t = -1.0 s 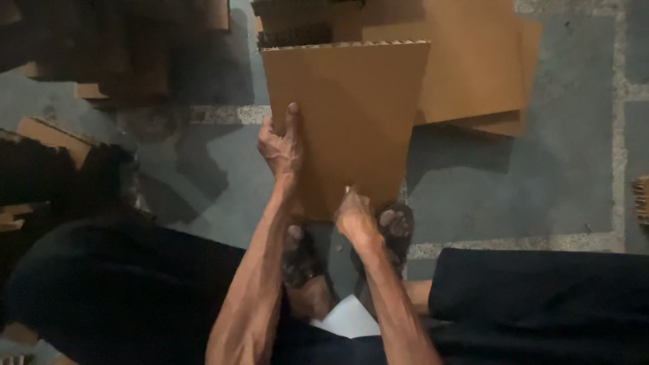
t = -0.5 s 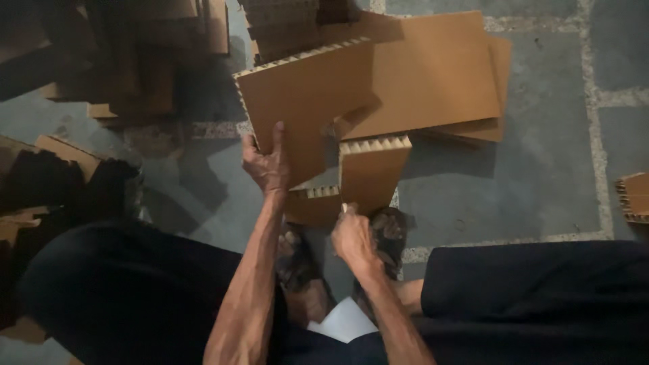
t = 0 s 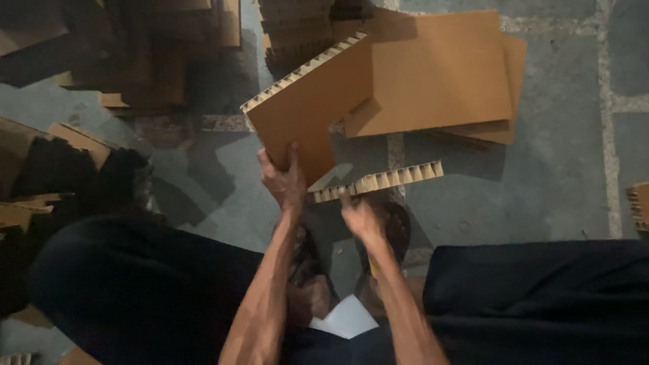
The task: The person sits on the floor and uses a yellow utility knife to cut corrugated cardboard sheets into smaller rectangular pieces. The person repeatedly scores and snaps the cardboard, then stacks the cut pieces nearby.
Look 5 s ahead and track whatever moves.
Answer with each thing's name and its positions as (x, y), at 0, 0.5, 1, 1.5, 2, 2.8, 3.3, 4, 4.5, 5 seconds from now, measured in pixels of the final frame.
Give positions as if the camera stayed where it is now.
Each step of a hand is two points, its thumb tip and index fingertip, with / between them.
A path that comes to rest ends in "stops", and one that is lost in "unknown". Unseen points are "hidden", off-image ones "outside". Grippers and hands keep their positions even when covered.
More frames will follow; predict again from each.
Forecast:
yellow utility knife: (371, 262) (357, 211) (550, 212) (524, 231) (447, 222) (446, 206) (428, 219) (391, 233) stops
L-shaped cardboard piece: (309, 109) (313, 107) (398, 165) (599, 133) (419, 142) (393, 151) outside outside stops
L-shaped cardboard piece: (377, 182) (376, 170) (388, 184) (398, 196) (320, 104) (358, 169) (376, 4) outside stops
rectangular cardboard sheet: (431, 73) (431, 73) (431, 73) (431, 73) (431, 73) (431, 73) (431, 73) (431, 73) (431, 73) (417, 95)
left hand: (293, 143)/(276, 148) (296, 144)/(277, 146) (329, 196)/(328, 176) (347, 226)/(355, 185) (348, 161)/(351, 151) (377, 199)/(363, 177) (425, 9)/(420, 9) (350, 95)/(295, 96) (308, 28)/(239, 30) (347, 131)/(330, 127)
right hand: (345, 198)/(353, 212) (324, 203)/(345, 218) (500, 179)/(554, 143) (617, 183)/(593, 192) (451, 170)/(447, 182) (435, 168)/(437, 163) (446, 176)/(434, 173) (388, 183)/(383, 188) (385, 186)/(383, 184) (389, 187)/(391, 182)

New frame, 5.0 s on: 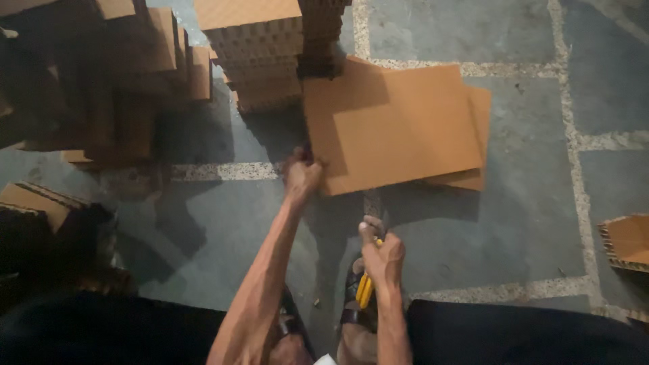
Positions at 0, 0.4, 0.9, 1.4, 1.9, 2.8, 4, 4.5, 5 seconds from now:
yellow utility knife: (369, 272) (365, 275) (349, 256) (342, 247) (336, 202) (337, 194) (357, 242) (359, 242) (359, 260)
rectangular cardboard sheet: (391, 130) (368, 200) (362, 213) (361, 214) (354, 217) (354, 215) (361, 221) (357, 222) (352, 227)
left hand: (324, 161)/(307, 155) (299, 216)/(256, 177) (324, 182)/(311, 147) (313, 188)/(306, 159) (315, 193)/(302, 163) (312, 199)/(303, 170) (324, 184)/(322, 175) (331, 183)/(330, 176) (325, 189)/(323, 186)
right hand: (364, 226)/(367, 219) (357, 236)/(373, 223) (355, 235)/(354, 221) (339, 226)/(342, 212) (330, 202)/(335, 191) (330, 204)/(335, 197) (342, 234)/(345, 232) (347, 239)/(350, 231) (342, 239)/(346, 238)

